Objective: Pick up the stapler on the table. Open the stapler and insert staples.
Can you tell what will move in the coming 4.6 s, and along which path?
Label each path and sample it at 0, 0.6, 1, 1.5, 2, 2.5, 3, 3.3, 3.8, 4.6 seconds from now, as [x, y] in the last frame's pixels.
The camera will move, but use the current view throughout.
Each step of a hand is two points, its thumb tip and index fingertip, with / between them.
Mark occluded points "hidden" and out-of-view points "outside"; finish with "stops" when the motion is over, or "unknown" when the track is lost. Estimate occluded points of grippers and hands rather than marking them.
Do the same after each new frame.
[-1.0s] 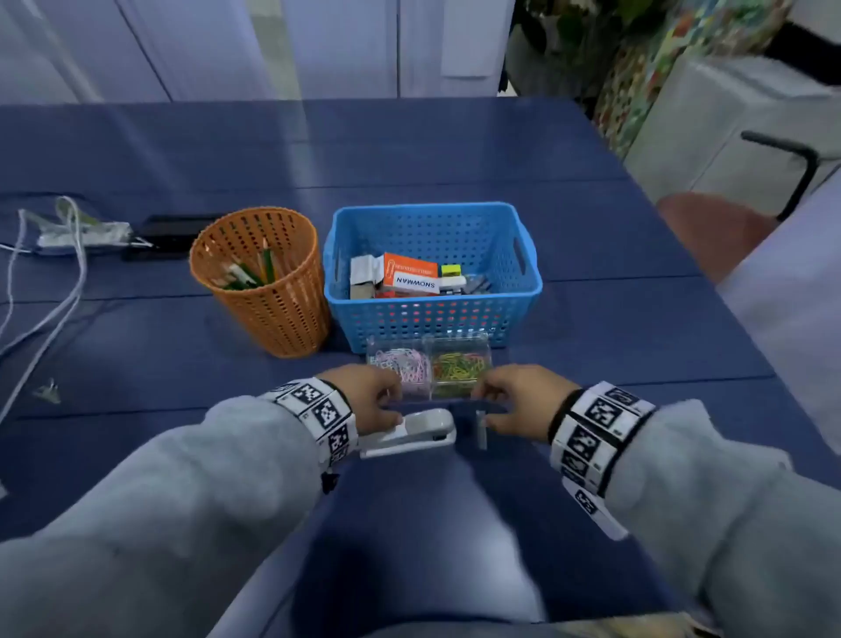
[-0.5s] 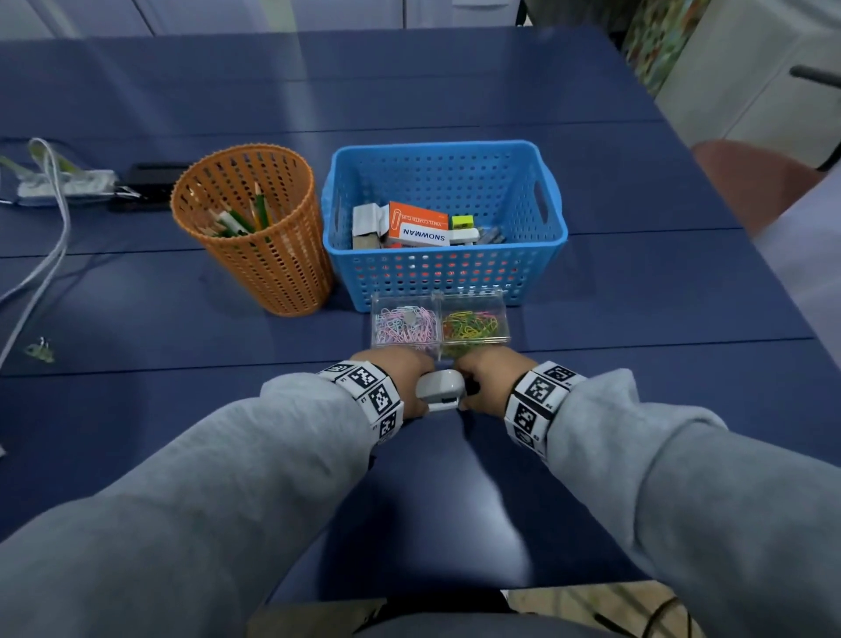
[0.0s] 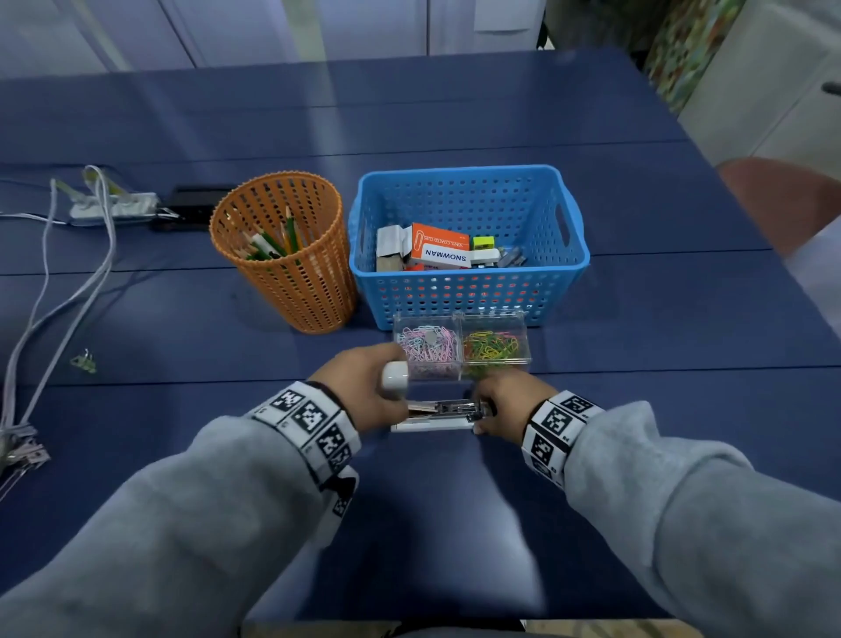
strip of metal staples: [513, 413] [513, 413] [513, 413] [514, 421] [516, 403] [519, 406] [499, 394] [457, 386] [439, 407] hidden
left hand: [405, 405]/[406, 385] [364, 427]/[368, 393] [400, 424]/[413, 400] [401, 422]/[412, 398] [402, 422]/[413, 400] [402, 423]/[414, 401] [402, 422]/[413, 400] [401, 421]/[412, 398] [402, 426]/[412, 401] [348, 405]/[347, 383]
right hand: [472, 427]/[470, 399] [469, 429]/[466, 397] [541, 407]/[511, 390] [520, 417]/[510, 406] [515, 410]/[501, 400] [514, 418]/[508, 409] [497, 405]/[489, 394] [469, 399]/[454, 378] [456, 405]/[457, 408] [464, 418]/[467, 400]

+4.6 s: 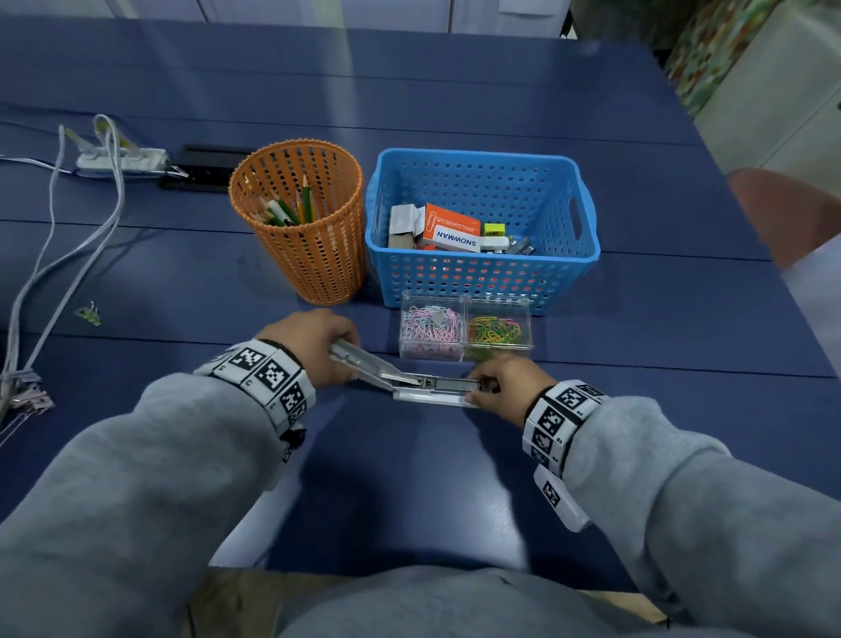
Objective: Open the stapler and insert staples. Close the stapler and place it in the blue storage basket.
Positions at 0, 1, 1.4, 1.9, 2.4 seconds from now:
white stapler: [423, 387] [458, 389] [469, 391] [488, 361] [501, 243]
left hand: [354, 375]/[355, 354] [434, 408]/[442, 375] [442, 390]/[453, 371] [474, 377]/[482, 350] [491, 265]/[488, 218]
right hand: [464, 397]/[467, 380] [469, 414]/[478, 382] [468, 371]/[476, 395] [504, 350]/[517, 364] [520, 287]/[503, 184]

